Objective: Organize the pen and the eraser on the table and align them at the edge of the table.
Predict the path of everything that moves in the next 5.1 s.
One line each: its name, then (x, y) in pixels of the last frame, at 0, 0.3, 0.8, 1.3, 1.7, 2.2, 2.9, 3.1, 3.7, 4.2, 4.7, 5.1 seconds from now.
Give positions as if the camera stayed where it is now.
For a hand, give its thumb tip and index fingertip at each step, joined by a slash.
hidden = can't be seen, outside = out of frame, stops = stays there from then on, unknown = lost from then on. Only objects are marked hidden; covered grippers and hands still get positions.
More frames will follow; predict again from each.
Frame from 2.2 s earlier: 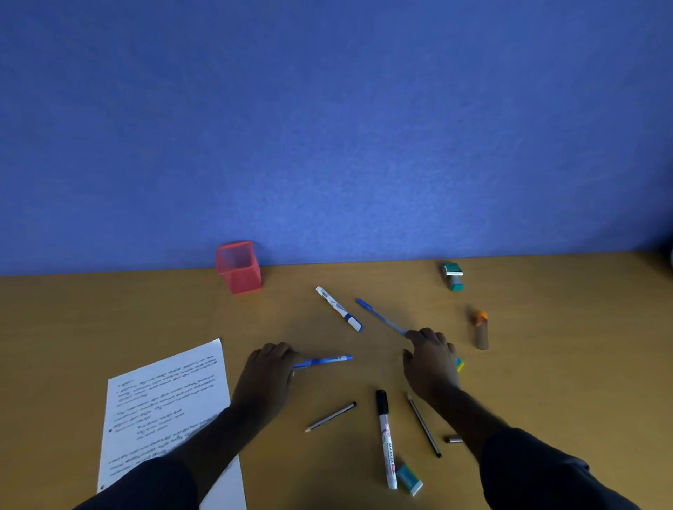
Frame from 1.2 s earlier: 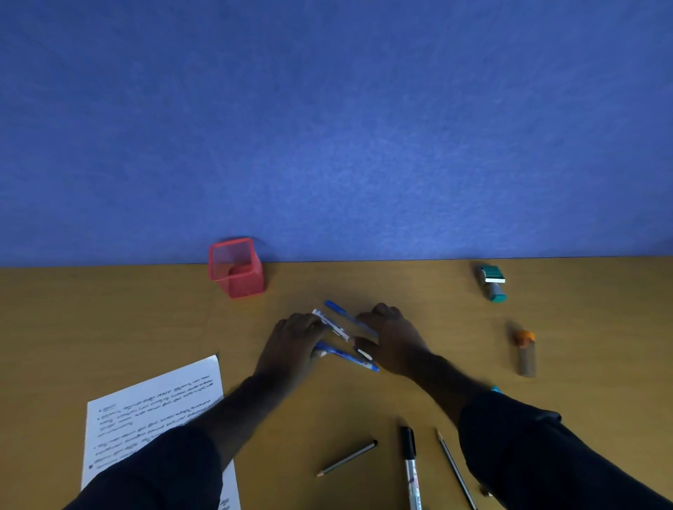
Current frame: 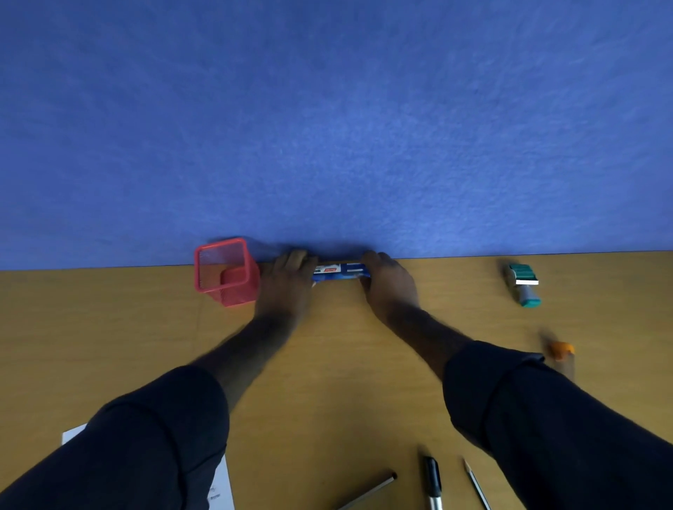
blue ballpoint pen: (340, 277) (332, 274) (325, 274) stops
clear pen with blue cap: (341, 273) (333, 271) (325, 271) stops
white and blue marker: (340, 268) (332, 262) (325, 263) stops
white marker with black cap: (435, 499) (435, 499) (435, 499) (435, 499) (435, 499) (419, 486) (366, 459) (367, 460) (374, 466) (372, 466) (362, 416) (342, 357)
short dark pencil: (366, 493) (366, 493) (366, 493) (366, 493) (387, 496) hidden hidden hidden hidden hidden (361, 408) (348, 362)
dark striped pencil: (482, 496) (482, 496) (482, 496) (482, 496) (482, 496) (482, 496) (460, 505) (456, 499) (420, 418) (372, 446) (372, 406) (348, 346)
left hand: (307, 287)/(311, 261) (302, 283)/(306, 270) (303, 316)/(299, 297) (370, 482)/(350, 467) (380, 499)/(379, 496) outside/(418, 493) (362, 484)/(363, 469) (364, 484)/(362, 467) (368, 483)/(369, 458) (367, 480)/(369, 428) (351, 429)/(351, 398) (334, 365)/(336, 338)
right hand: (366, 275)/(363, 260) (361, 272)/(356, 270) (391, 301)/(388, 288) (452, 417)/(452, 395) (516, 467)/(515, 445) outside/(518, 482) outside/(460, 483) outside/(464, 482) (440, 433)/(435, 427) (386, 461)/(379, 428) (390, 426)/(382, 395) (370, 358)/(361, 347)

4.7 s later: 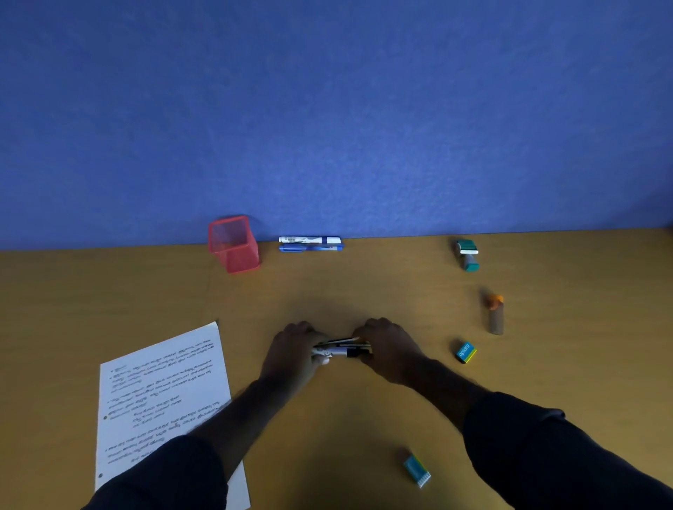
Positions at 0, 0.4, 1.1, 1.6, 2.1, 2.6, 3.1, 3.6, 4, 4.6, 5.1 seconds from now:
white marker with black cap: (336, 350) (322, 308) (309, 256) (308, 255) stops
short dark pencil: (335, 342) (327, 310) (314, 264) stops
dark striped pencil: (346, 345) (327, 301) (337, 260) stops
white eraser in teal and yellow sleeve: (417, 470) (417, 470) (417, 470) (417, 470) (417, 470) (417, 470) (401, 447) (386, 425) (374, 408) (350, 348) (318, 284)
blue and yellow eraser: (466, 352) (466, 352) (466, 352) (466, 352) (466, 352) (466, 352) (464, 372) (419, 402) (403, 408) (370, 348) (356, 281)
left hand: (328, 359)/(328, 337) (316, 314)/(318, 294) (299, 267)/(300, 254) (307, 273)/(299, 253) (330, 350)/(325, 328) (390, 401)/(384, 385) unknown
right hand: (357, 352)/(352, 332) (343, 305)/(337, 299) (352, 254)/(340, 248) (358, 261)/(354, 252) (416, 307)/(412, 296) (474, 361)/(468, 345) (463, 384)/(464, 359) (416, 405)/(415, 390) (408, 421)/(393, 381) (375, 351)/(359, 333) (365, 286)/(352, 268)

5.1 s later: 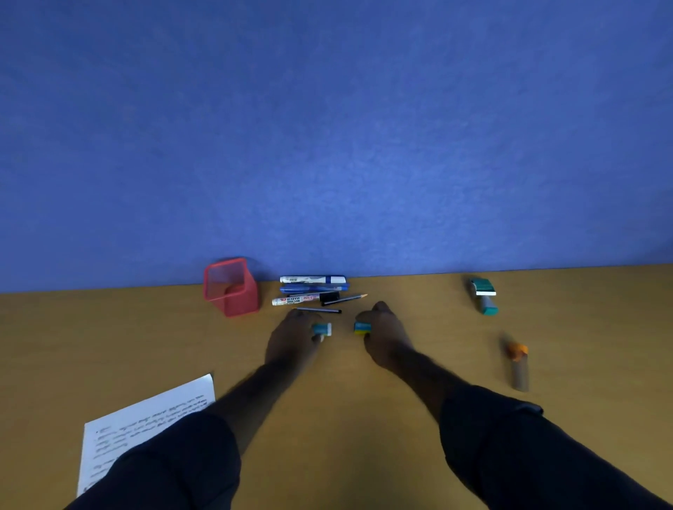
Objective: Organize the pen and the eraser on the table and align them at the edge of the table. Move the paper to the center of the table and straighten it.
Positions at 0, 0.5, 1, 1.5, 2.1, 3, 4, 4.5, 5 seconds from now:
white eraser in teal and yellow sleeve: (322, 330) (322, 313) stops
blue and yellow eraser: (363, 328) (351, 309) stops
white handwritten paper sheet: (142, 431) (142, 431) (142, 431) (203, 462) (253, 458) (289, 409) (397, 421) (398, 427) (398, 427)
left hand: (319, 335)/(321, 320) (318, 329)/(314, 310) (248, 411)/(253, 402) (254, 476)/(243, 446) (209, 506)/(163, 494) (216, 466)/(218, 462) (343, 439)/(334, 413) (326, 411)/(311, 378) (326, 396)/(313, 360)
right hand: (373, 334)/(358, 312) (367, 319)/(363, 290) (360, 390)/(358, 366) (321, 478)/(322, 450) outside/(309, 478) (337, 487)/(339, 487) (462, 468)/(477, 471) (483, 434)/(500, 425) (507, 377)/(521, 370)

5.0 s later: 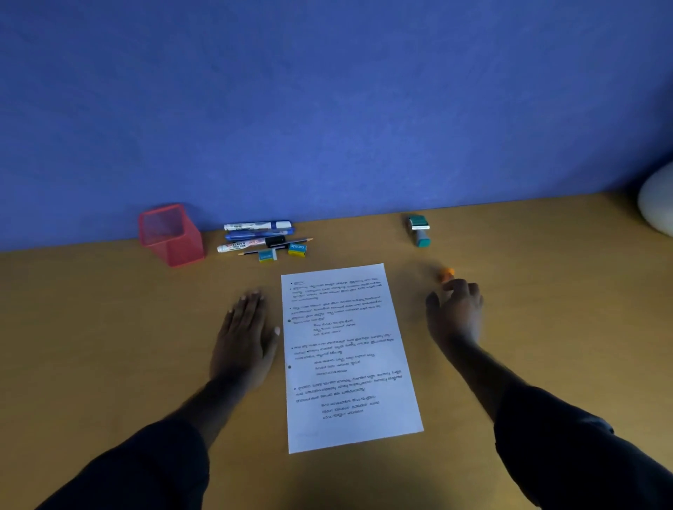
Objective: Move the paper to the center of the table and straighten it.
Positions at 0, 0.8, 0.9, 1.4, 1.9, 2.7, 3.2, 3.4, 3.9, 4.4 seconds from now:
green rubber stamp: (421, 230) (417, 223) (417, 223) (410, 243) (406, 349) (394, 422) (393, 422) (393, 419) (457, 330) (430, 247)
right hand: (433, 294)/(446, 288) (416, 234)/(429, 228) (421, 236)/(427, 227) (415, 249)/(415, 241) (413, 347)/(413, 350) (400, 419)/(406, 430) (401, 421)/(405, 429) (399, 409)/(405, 418) (466, 339)/(460, 336) (426, 262)/(436, 264)

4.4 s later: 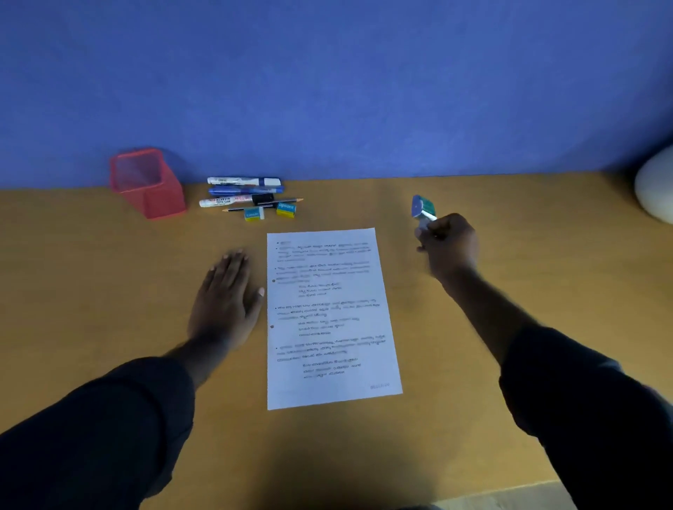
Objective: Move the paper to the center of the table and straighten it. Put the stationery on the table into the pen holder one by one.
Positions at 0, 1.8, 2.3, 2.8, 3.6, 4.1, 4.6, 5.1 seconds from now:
green rubber stamp: (426, 213) (406, 191) stops
clear tube with orange cap: (438, 255) (438, 255) (369, 226) (290, 193) (127, 173) (136, 189) stops
right hand: (420, 229)/(431, 231) (386, 248)/(391, 246) unknown

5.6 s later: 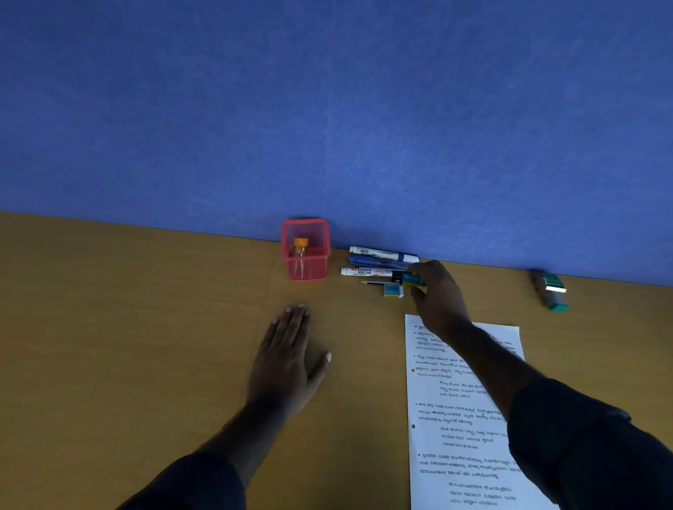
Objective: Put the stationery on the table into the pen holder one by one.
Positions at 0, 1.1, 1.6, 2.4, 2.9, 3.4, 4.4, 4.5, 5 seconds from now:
white marker with black cap: (376, 273) (376, 273) (376, 273) (376, 273) (371, 272) (347, 209) (313, 259) stops
white eraser in teal and yellow sleeve: (393, 290) (317, 226) (317, 240) (318, 257) stops
blue and yellow eraser: (412, 281) (318, 234) (314, 236) (299, 269) stops
right hand: (413, 289)/(409, 267) (316, 239)/(312, 223) (313, 240)/(312, 223) (412, 279)/(406, 264) (403, 282)/(402, 271) (366, 205)/(371, 184) (334, 224)/(336, 223) (351, 224)/(349, 228) (413, 273)/(408, 251)

